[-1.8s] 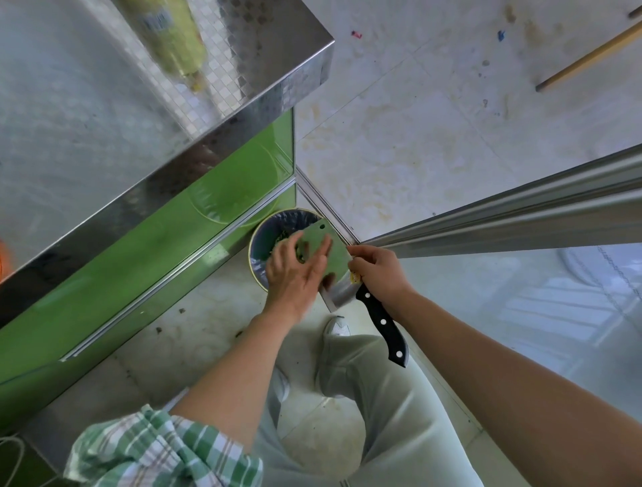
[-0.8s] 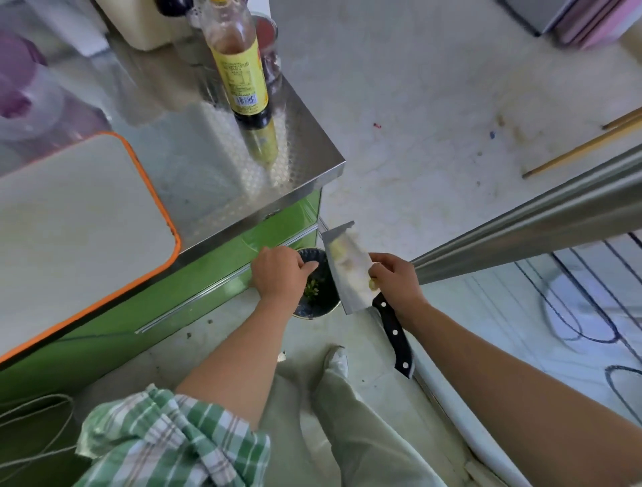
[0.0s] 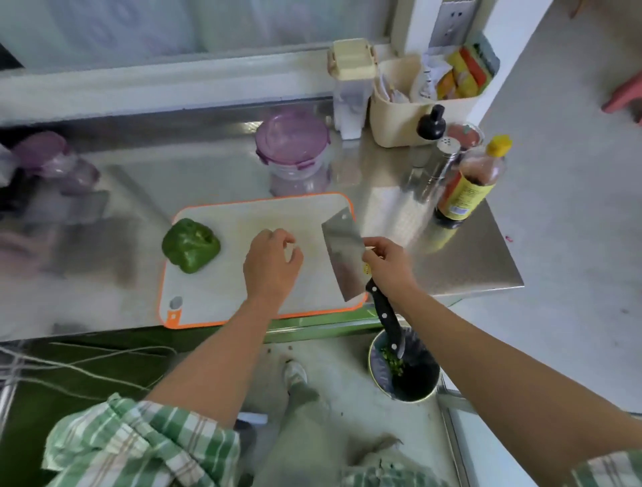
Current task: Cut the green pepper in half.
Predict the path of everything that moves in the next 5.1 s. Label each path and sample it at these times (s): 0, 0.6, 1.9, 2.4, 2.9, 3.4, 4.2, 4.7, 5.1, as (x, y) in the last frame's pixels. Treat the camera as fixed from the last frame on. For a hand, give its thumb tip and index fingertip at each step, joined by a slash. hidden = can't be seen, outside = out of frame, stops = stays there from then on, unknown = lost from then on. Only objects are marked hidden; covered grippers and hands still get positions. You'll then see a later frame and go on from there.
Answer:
cleaver with black handle: (356, 269) (286, 242) (302, 201) (295, 208) (288, 207) (285, 207) (282, 214) (285, 228) (277, 234)
green bell pepper (main piece): (191, 245) (196, 238) (271, 221) (272, 223) (273, 222) (274, 220) (272, 220) (271, 223) (265, 228)
left hand: (295, 249)/(292, 243) (207, 237)/(177, 229) (269, 215)/(253, 210) (268, 216)/(249, 219) (268, 216)/(252, 217) (269, 216)/(256, 217) (265, 215)/(253, 218) (264, 217)/(252, 217) (258, 224)/(247, 221)
right hand: (365, 253)/(359, 245) (288, 237)/(283, 220) (312, 208)/(310, 196) (305, 216)/(306, 208) (298, 217)/(299, 211) (296, 220)/(296, 214) (291, 235)/(293, 230) (282, 241)/(300, 257) (283, 259)/(291, 266)

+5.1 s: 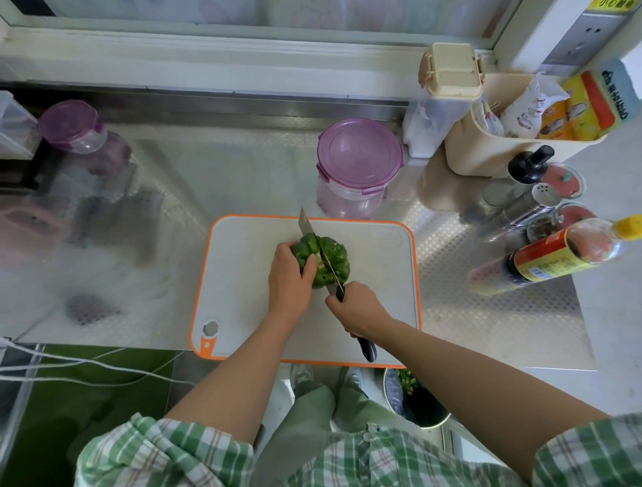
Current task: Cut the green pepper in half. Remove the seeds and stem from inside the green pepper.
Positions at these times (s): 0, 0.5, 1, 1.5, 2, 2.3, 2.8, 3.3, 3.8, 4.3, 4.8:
cleaver with black handle: (327, 266) (326, 262) (311, 251) (300, 262) (295, 273) stops
green bell pepper (main piece): (317, 261) (298, 264) (265, 271) (243, 275) (274, 273) (324, 272) (446, 337) (478, 404) (476, 422) (486, 440) (471, 431)
pale pepper core with seeds and stem: hidden hidden (264, 271) (241, 276) (266, 274) (323, 266) (451, 327) (491, 404) (485, 420) (494, 437) (478, 429)
left hand: (310, 255)/(296, 247) (297, 260)/(289, 250) (250, 273)/(252, 264) (226, 283)/(228, 272) (254, 272)/(269, 266) (307, 255)/(321, 259) (421, 330)/(435, 325) (477, 407)/(478, 413) (479, 427)/(473, 431) (488, 442)/(483, 451) (471, 432)/(468, 438)
right hand: (333, 299)/(343, 311) (335, 293)/(346, 305) (319, 277)/(334, 292) (310, 304)/(323, 294) (313, 256)/(309, 259) (342, 277)/(336, 273) (446, 350)/(466, 332) (471, 406)/(492, 387) (465, 410)/(489, 425) (470, 428)/(489, 433) (463, 424)/(479, 429)

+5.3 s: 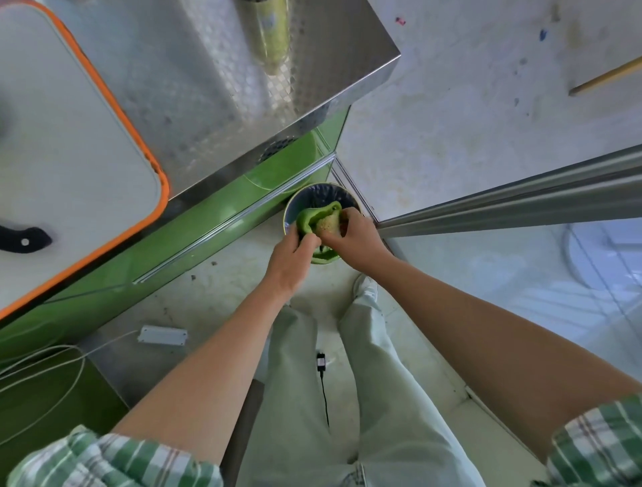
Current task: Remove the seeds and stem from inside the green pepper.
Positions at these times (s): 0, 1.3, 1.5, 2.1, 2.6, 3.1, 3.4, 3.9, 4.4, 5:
cleaver with black handle: (12, 238) (12, 238) (12, 238) (12, 238) (12, 238) (12, 238) (12, 238) (12, 238) (12, 238) outside
green bell pepper (main piece): (320, 230) (322, 242) (322, 241) (328, 237) (331, 232) (314, 223) (302, 227) (181, 207) outside outside
pale pepper core with seeds and stem: (327, 226) (327, 230) (327, 228) (332, 224) (340, 221) (326, 210) (313, 215) (193, 198) outside outside
left hand: (315, 240)/(323, 228) (312, 215)/(322, 215) (314, 214)/(322, 215) (318, 213)/(326, 215) (329, 241)/(329, 208) (309, 229)/(316, 202) (298, 231)/(295, 221) (143, 200)/(166, 193) outside outside
right hand: (315, 229)/(333, 222) (316, 233)/(325, 223) (317, 233)/(327, 223) (325, 230)/(334, 223) (322, 226)/(337, 211) (309, 212)/(325, 203) (299, 234)/(319, 212) (183, 163)/(211, 183) outside outside

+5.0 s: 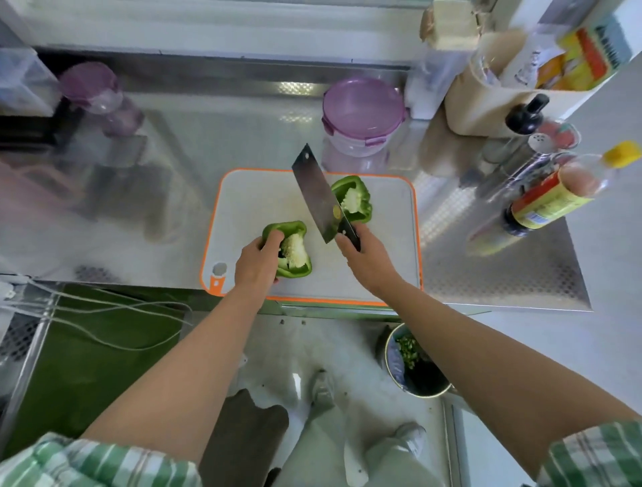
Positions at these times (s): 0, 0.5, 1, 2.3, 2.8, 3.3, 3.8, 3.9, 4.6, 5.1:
cleaver with black handle: (326, 206) (363, 252) (356, 259) (350, 256) (350, 256) (351, 258) (347, 253) (348, 256) (344, 256) (380, 236)
green bell pepper (main piece): (288, 249) (304, 232) (303, 232) (307, 228) (307, 228) (309, 228) (305, 227) (305, 227) (302, 226) (309, 229)
pale pepper core with seeds and stem: (294, 251) (310, 240) hidden hidden hidden hidden (312, 223) (312, 224) (309, 224) (315, 234)
left hand: (279, 232)/(284, 244) (294, 216)/(284, 220) (292, 216)/(286, 219) (296, 214)/(288, 222) (295, 214)/(287, 222) (299, 214)/(290, 220) (293, 214)/(288, 221) (294, 214)/(288, 221) (292, 213)/(282, 219) (297, 217)/(294, 217)
right hand: (338, 234)/(340, 238) (390, 269)/(396, 273) (388, 275)/(392, 278) (381, 271)/(384, 268) (380, 271)/(383, 268) (383, 272)/(385, 269) (378, 262)/(380, 255) (378, 264)/(380, 257) (379, 262)/(374, 257) (408, 251)/(417, 255)

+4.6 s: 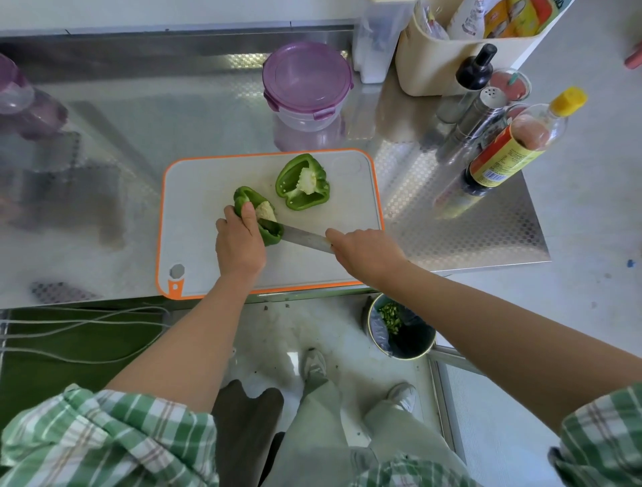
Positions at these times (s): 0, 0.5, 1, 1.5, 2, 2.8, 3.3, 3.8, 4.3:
cleaver with black handle: (309, 239) (341, 214) (335, 224) (330, 231) (327, 232) (303, 235) (271, 220) stops
green bell pepper (main piece): (259, 215) (267, 217) (274, 218) (274, 215) (271, 212) (253, 222) (323, 243) (441, 313) (435, 326)
pale pepper core with seeds and stem: (266, 212) (274, 221) (278, 224) (281, 224) (279, 221) (262, 224) (331, 244) (456, 313) (442, 327)
left hand: (244, 203)/(237, 209) (250, 206)/(249, 206) (255, 207)/(261, 201) (257, 206)/(260, 198) (255, 206)/(253, 202) (233, 228)/(242, 221) (313, 252)/(308, 241) (444, 326)/(449, 314) (435, 332)/(444, 320)
right hand: (342, 242)/(337, 237) (370, 227)/(379, 230) (370, 232)/(379, 236) (357, 237)/(367, 245) (354, 236)/(364, 241) (320, 261)/(300, 235) (348, 229)/(350, 227) (440, 312)/(445, 304) (434, 324)/(436, 322)

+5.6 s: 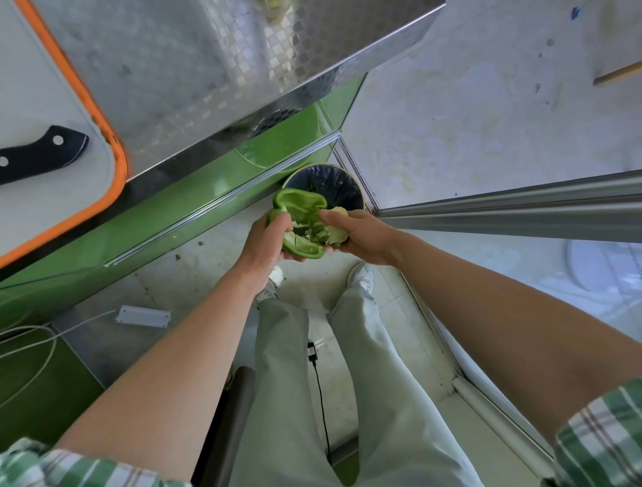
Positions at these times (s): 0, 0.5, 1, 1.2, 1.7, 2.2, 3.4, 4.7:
green bell pepper (main piece): (299, 222) (295, 226) (282, 214) (284, 210) (300, 208) (306, 208) (329, 201) (318, 201)
pale pepper core with seeds and stem: (334, 226) (339, 216) (321, 205) (316, 206) hidden hidden hidden hidden
left hand: (291, 228)/(303, 223) (285, 230)/(297, 227) (276, 229)/(285, 216) (277, 225)/(287, 210) (296, 223)/(303, 203) (296, 215)/(306, 201) (333, 221)/(314, 187) (309, 203)/(309, 192)
right hand: (319, 217)/(316, 227) (327, 212)/(331, 217) (324, 195)/(345, 196) (339, 198)/(347, 197) (307, 210)/(316, 209) (330, 210)/(321, 213) (331, 185)/(333, 184) (330, 190)/(337, 167)

